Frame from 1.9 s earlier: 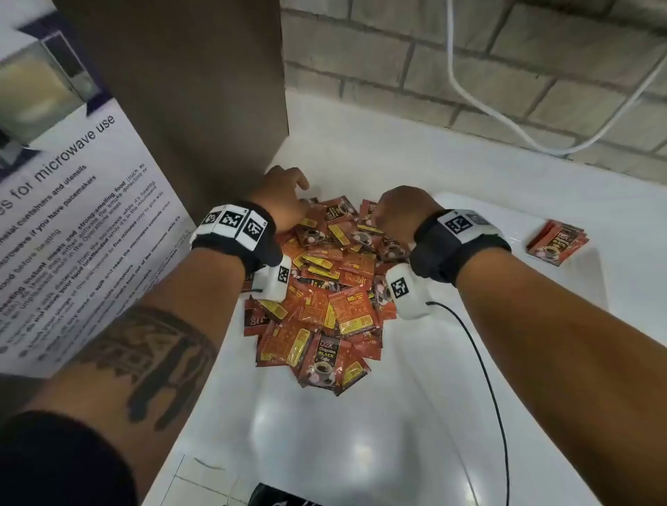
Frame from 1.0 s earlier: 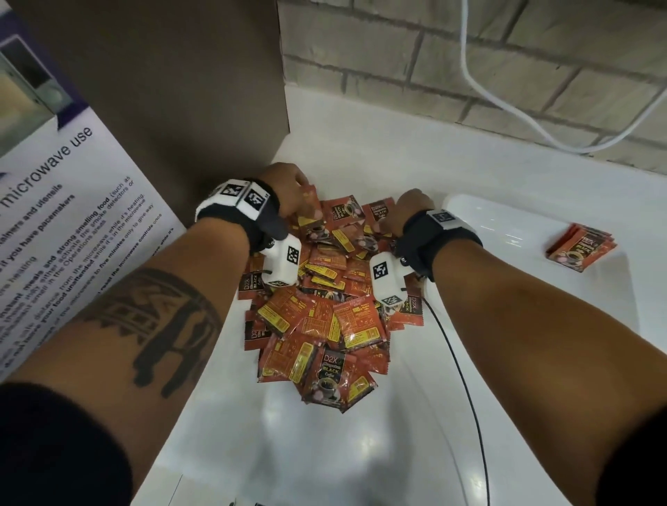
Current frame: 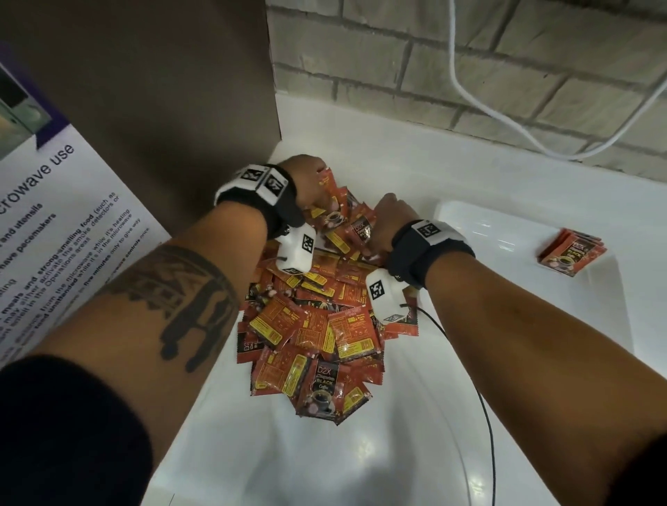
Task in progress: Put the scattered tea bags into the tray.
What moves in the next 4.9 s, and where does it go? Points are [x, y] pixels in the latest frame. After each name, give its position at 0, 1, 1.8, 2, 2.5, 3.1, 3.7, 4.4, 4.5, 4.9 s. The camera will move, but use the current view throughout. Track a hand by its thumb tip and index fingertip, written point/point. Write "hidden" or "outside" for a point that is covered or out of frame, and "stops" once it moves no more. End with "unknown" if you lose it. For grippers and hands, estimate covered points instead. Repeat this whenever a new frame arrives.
left hand: [336, 204]/[320, 183] [299, 236]/[281, 225] [442, 221]/[433, 206] [471, 260]/[457, 236] [351, 211]/[353, 200] [285, 212]/[278, 193] [267, 238]/[253, 213] [276, 241]/[265, 217] [277, 241]/[266, 218] [262, 206]/[255, 187]
right hand: [371, 245]/[383, 215] [345, 245]/[355, 237] [511, 255]/[522, 251] [510, 288]/[521, 276] [443, 215]/[452, 221] [343, 234]/[361, 214] [349, 243]/[366, 206] [371, 256]/[375, 216] [373, 246]/[377, 211] [362, 239]/[368, 218]

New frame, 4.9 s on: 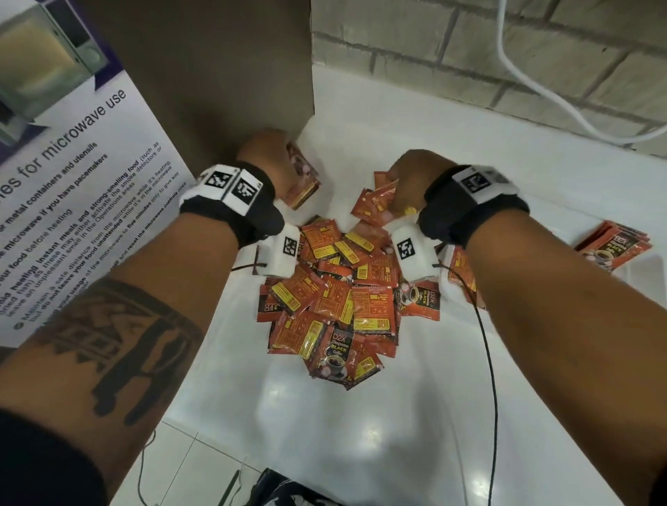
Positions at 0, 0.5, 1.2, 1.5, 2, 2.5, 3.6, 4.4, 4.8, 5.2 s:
left hand: [292, 175]/[286, 157] [327, 250]/[317, 216] [328, 207]/[324, 188] [334, 185]/[326, 171] [488, 226]/[482, 202] [449, 193]/[464, 191] [392, 219]/[380, 198] [349, 261]/[350, 224] [346, 255]/[356, 227] [361, 229]/[365, 205]
right hand: [388, 215]/[395, 195] [364, 247]/[364, 226] [368, 250]/[369, 220] [376, 236]/[384, 202] [547, 242]/[574, 240] [537, 236]/[555, 245] [399, 255]/[408, 246] [373, 269]/[388, 252] [383, 257]/[394, 253] [397, 242]/[410, 241]

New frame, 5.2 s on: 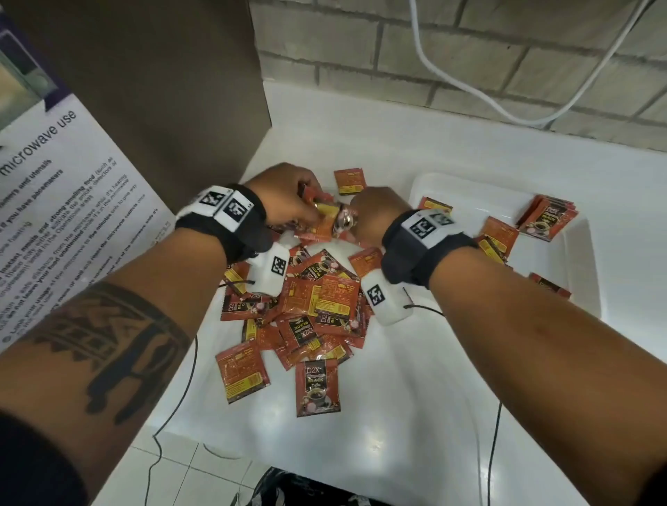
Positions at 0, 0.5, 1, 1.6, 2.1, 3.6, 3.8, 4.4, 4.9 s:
orange tea bag with yellow stripe: [350, 180] [350, 180] [350, 180] [350, 180] [350, 180] [350, 180] [359, 182] [332, 184] [281, 222]
left hand: [318, 224]/[320, 201] [473, 248]/[455, 210] [326, 338]/[331, 275] [318, 302]/[319, 272] [322, 275]/[325, 252] [403, 179]/[389, 176] [351, 189]/[352, 175] [330, 182]/[322, 154] [283, 245]/[261, 207]
right hand: [355, 233]/[365, 230] [494, 223]/[499, 213] [348, 318]/[351, 275] [337, 329]/[349, 266] [341, 307]/[351, 251] [436, 239]/[440, 218] [384, 266]/[378, 258] [343, 262]/[352, 232] [315, 256]/[322, 241]

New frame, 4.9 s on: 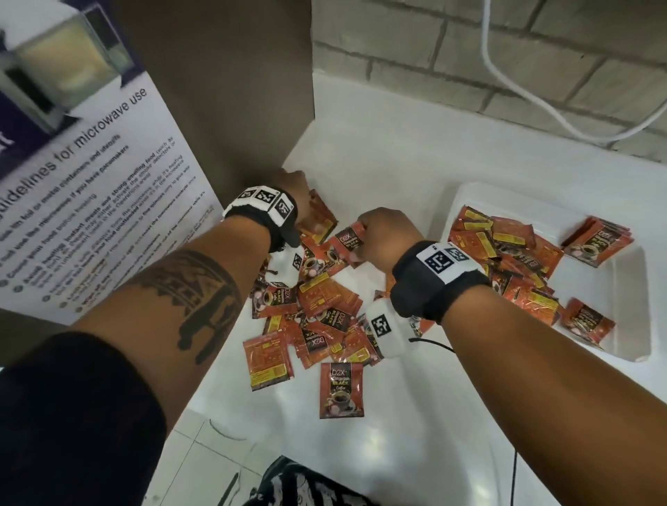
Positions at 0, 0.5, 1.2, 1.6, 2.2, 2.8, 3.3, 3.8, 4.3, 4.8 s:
orange tea bag with yellow stripe: [318, 216] [280, 228] hidden hidden hidden hidden hidden hidden hidden hidden
left hand: [317, 240]/[299, 199] [261, 255]/[243, 244] [273, 277]/[255, 257] [315, 227]/[308, 200] [473, 245]/[472, 224] [307, 243]/[281, 198] [292, 262]/[281, 231] [284, 250]/[274, 230] [291, 315]/[298, 265] [291, 300]/[293, 261]
right hand: [351, 255]/[358, 241] [291, 270]/[303, 245] [302, 259]/[307, 246] [392, 212]/[406, 198] [510, 265]/[525, 258] [487, 233]/[491, 233] [331, 273]/[319, 232] [309, 299]/[326, 289] [318, 297]/[319, 273] [379, 237]/[389, 220]

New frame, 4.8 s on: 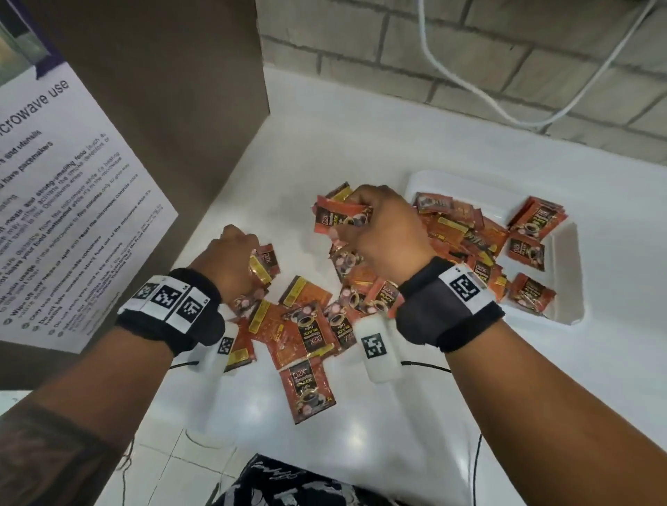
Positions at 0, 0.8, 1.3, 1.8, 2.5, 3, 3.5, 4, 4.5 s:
left hand: [254, 296]/[254, 257] [443, 222]/[425, 207] [367, 230]/[374, 205] [350, 303]/[369, 255] [308, 267]/[313, 236] [289, 334]/[298, 298] [258, 287]/[254, 270] [263, 310]/[262, 251] [276, 251]/[269, 238]
right hand: [333, 226]/[342, 209] [466, 233]/[480, 217] [417, 265]/[409, 263] [386, 318]/[374, 288] [356, 348]/[338, 307] [349, 326]/[344, 305] [333, 317]/[337, 302] [316, 319]/[309, 291] [386, 250]/[393, 238]

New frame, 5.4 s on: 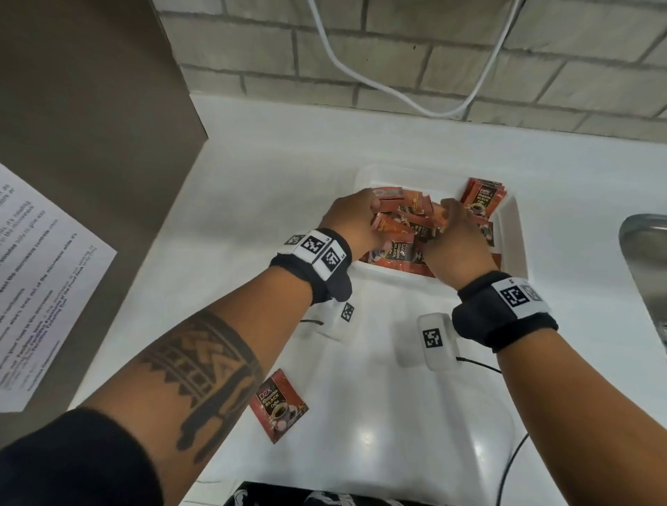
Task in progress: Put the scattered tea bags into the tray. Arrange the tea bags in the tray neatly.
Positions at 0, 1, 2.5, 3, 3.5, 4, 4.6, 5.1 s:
heap of orange tea bags: [412, 230] [412, 230] [412, 230] [412, 230] [412, 230] [412, 230] [306, 248] [288, 246]
orange tea bag with black label: [278, 405] [278, 405] [427, 241] hidden hidden hidden hidden hidden
orange tea bag with yellow stripe: hidden [165, 372] [306, 356] [319, 350] [386, 223] [298, 251] hidden hidden
left hand: [392, 242]/[380, 208] [179, 364]/[181, 347] [299, 337]/[311, 331] [309, 373]/[310, 344] [393, 245]/[374, 210] [302, 272]/[289, 242] [281, 239]/[266, 212] [282, 239]/[276, 212]
right hand: [429, 240]/[437, 207] [256, 322]/[251, 282] [416, 245]/[428, 217] [418, 255]/[446, 227] [458, 245]/[484, 237] [382, 259]/[401, 245] [342, 236]/[381, 225] [299, 216]/[323, 214]

